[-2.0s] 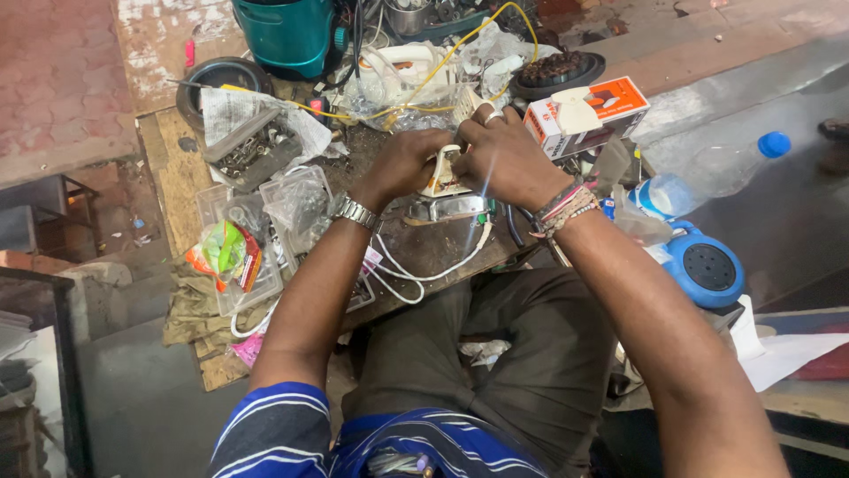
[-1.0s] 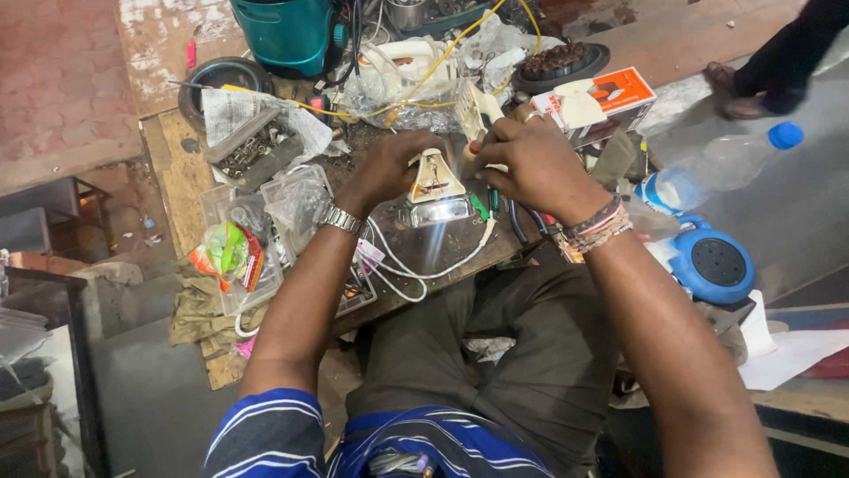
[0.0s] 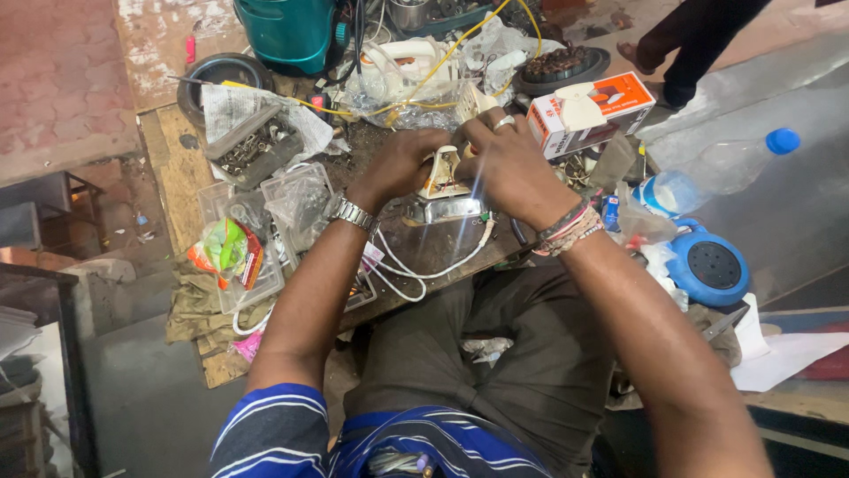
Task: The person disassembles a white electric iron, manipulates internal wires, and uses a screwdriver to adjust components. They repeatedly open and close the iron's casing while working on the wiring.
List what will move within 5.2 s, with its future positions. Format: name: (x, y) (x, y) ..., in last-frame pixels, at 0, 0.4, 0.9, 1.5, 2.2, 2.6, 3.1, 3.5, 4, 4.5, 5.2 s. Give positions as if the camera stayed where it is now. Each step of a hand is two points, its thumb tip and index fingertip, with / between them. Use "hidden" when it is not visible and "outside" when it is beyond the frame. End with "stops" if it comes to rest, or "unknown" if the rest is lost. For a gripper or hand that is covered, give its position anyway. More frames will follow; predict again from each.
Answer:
white electric iron: (446, 186) (446, 192) (427, 190) (424, 168) stops
white power cord: (427, 278) (427, 278) (427, 278) (427, 278) (413, 268) (412, 269) (421, 279) (435, 308) (432, 306) (442, 311) (443, 309)
left hand: (444, 160)/(448, 147) (441, 169)/(450, 159) (434, 195)/(445, 186) (422, 202)/(425, 185) (435, 284)/(438, 280) (491, 246)/(482, 233) (487, 262)/(482, 236) (466, 216)/(474, 207) (460, 222)/(455, 217) (474, 234)/(470, 231) (471, 230)/(469, 227)
right hand: (467, 176)/(466, 179) (508, 177)/(515, 172) (495, 215)/(500, 209) (473, 224)/(477, 219) (525, 198)/(527, 193) (537, 196)/(536, 194) (496, 217)/(495, 217) (473, 270)/(466, 268) (475, 256)/(473, 252) (485, 229)/(481, 225) (480, 231)/(479, 224)

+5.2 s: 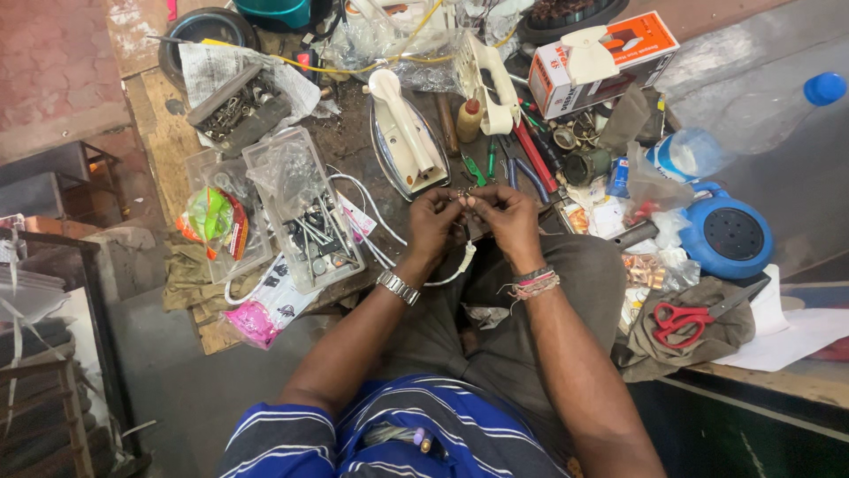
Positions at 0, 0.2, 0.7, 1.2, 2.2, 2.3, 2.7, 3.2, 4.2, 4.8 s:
white electric iron: (405, 134) (405, 134) (405, 134) (405, 134) (406, 133) (406, 136) (426, 169) (439, 178) (444, 166) (442, 160)
white power cord: (432, 284) (432, 283) (433, 280) (435, 278) (423, 280) (423, 280) (423, 263) (423, 271) stops
left hand: (462, 199)/(461, 197) (462, 203)/(462, 198) (465, 207)/(465, 200) (461, 205)/(460, 204) (415, 155)/(421, 144) (420, 153)/(422, 144) (409, 141)/(416, 115) (434, 153)/(440, 122) (461, 208)/(446, 141) (459, 199)/(431, 144)
right hand: (471, 200)/(471, 193) (470, 199)/(471, 194) (472, 200)/(474, 194) (475, 196)/(473, 191) (462, 195)/(466, 188) (461, 194)/(465, 187) (479, 191)/(483, 181) (482, 221)/(473, 215) (480, 214)/(478, 207) (476, 205)/(478, 202)

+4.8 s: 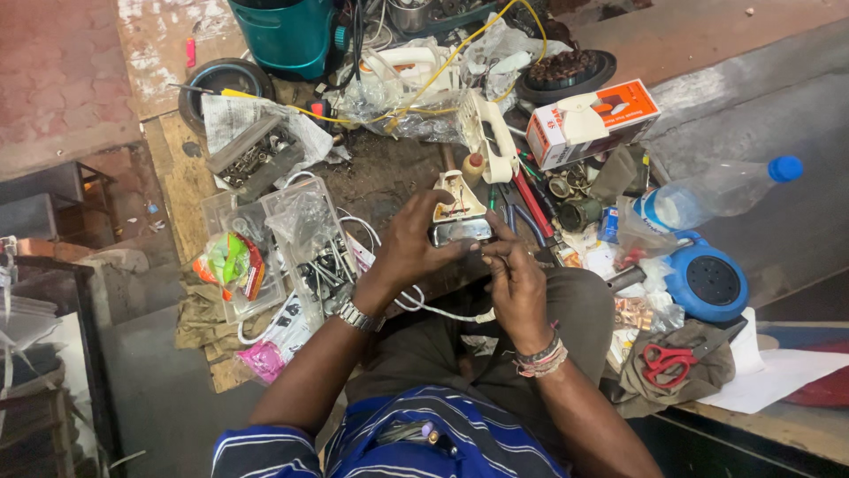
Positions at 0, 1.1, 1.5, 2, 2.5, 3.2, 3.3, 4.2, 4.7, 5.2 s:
white electric iron: (459, 212) (455, 211) (458, 211) (458, 212) (472, 223) (474, 225) (474, 225) (466, 225) (452, 219) (446, 217)
white power cord: (435, 311) (437, 279) (445, 278) (447, 276) (382, 254) (384, 265) (384, 266) (380, 266) (440, 272) (424, 272)
left hand: (472, 247)/(448, 197) (474, 244)/(464, 198) (479, 246)/(468, 199) (477, 248)/(470, 201) (484, 264)/(468, 219) (489, 261)/(468, 224) (491, 263)/(467, 226) (485, 264)/(467, 220) (457, 259)/(454, 207) (450, 253)/(450, 208)
right hand: (488, 253)/(490, 251) (487, 192)/(487, 189) (488, 199)/(485, 194) (486, 203)/(487, 195) (489, 209)/(483, 205) (492, 222)/(484, 214) (491, 222)/(486, 216) (492, 214)/(489, 215) (467, 195)/(470, 183) (465, 196)/(466, 184)

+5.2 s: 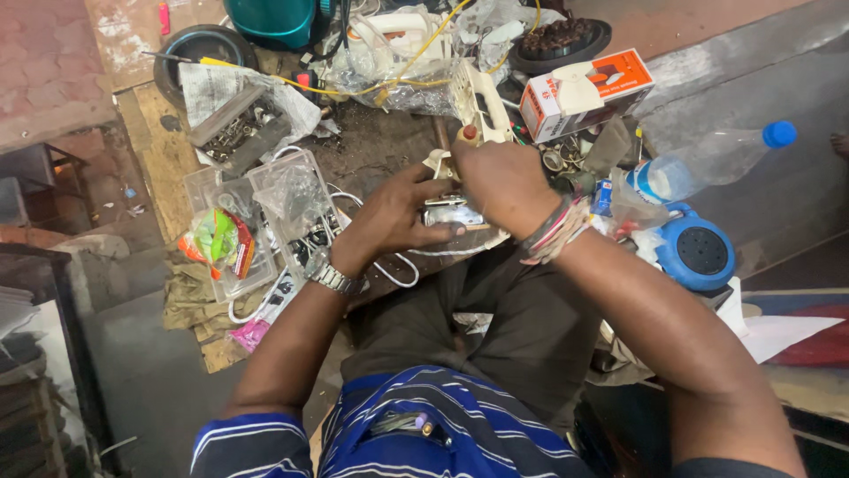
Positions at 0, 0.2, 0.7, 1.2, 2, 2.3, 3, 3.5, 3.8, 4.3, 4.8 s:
green-handled screwdriver: hidden (489, 179) (514, 171) (541, 163) (489, 189) hidden hidden hidden hidden hidden hidden
right hand: (470, 175)/(470, 163) (518, 139)/(519, 127) (482, 189)/(479, 183) (535, 168)/(551, 134) (483, 196)/(486, 162) (474, 186)/(471, 156) (476, 185)/(457, 160) (476, 187)/(454, 159) (477, 194)/(460, 163) (479, 193)/(456, 160) (487, 184)/(481, 154)

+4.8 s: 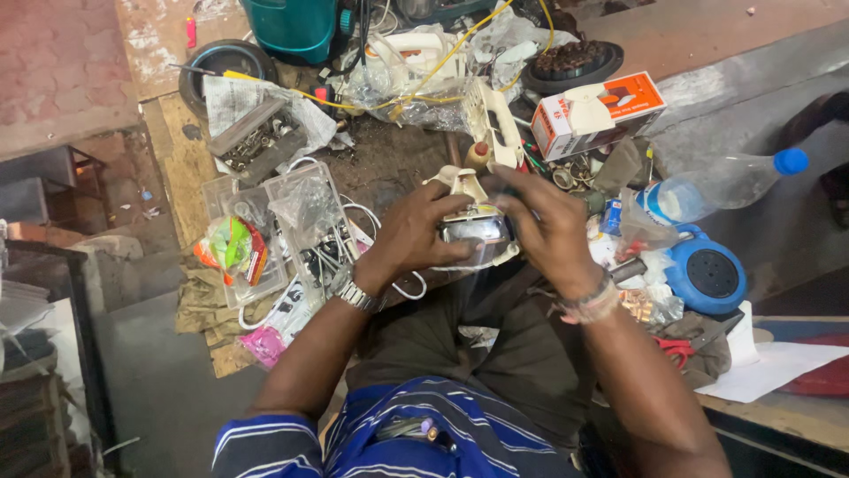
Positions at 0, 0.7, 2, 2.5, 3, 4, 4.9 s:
white electric iron: (470, 211) (470, 210) (469, 207) (476, 208) (475, 210) (458, 204) (414, 162)
white power cord: (443, 268) (443, 268) (418, 287) (417, 289) (417, 290) (424, 252) (424, 252)
green-handled screwdriver: hidden (539, 221) (517, 199) hidden hidden (499, 187) (513, 211)
left hand: (471, 247)/(470, 201) (469, 249)/(467, 200) (470, 248)/(462, 193) (476, 250)/(470, 173) (479, 251)/(471, 169) (451, 169)/(467, 148) (435, 201)/(439, 179)
right hand: (504, 200)/(500, 170) (518, 223)/(512, 216) (501, 208)/(508, 196) (496, 207)/(509, 188) (487, 197)/(490, 185) (478, 196)/(479, 184) (509, 212)/(529, 217)

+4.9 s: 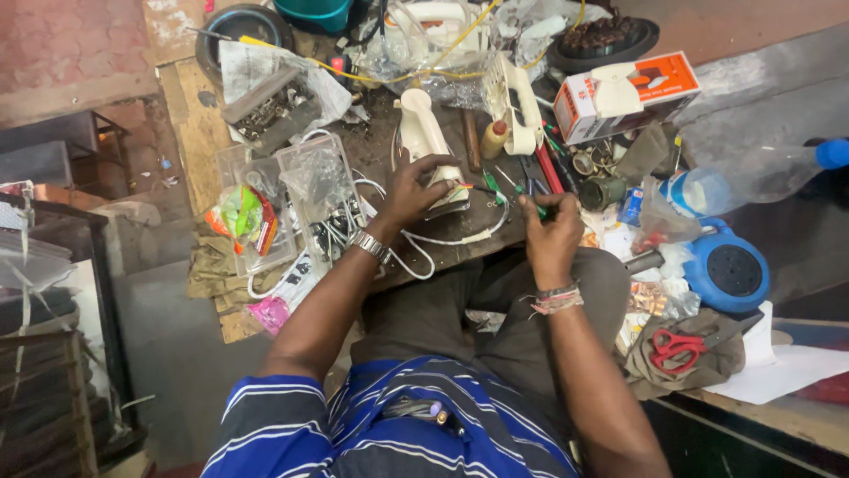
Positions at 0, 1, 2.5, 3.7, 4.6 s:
green-handled screwdriver: (527, 198) (473, 207) (470, 202) (465, 193) (463, 193)
left hand: (448, 187)/(452, 164) (441, 184)/(437, 126) (456, 192)/(450, 148) stops
right hand: (523, 198)/(543, 204) (477, 221)/(478, 210) (469, 208)/(470, 199) (470, 198)/(472, 195) (469, 191)/(462, 192)

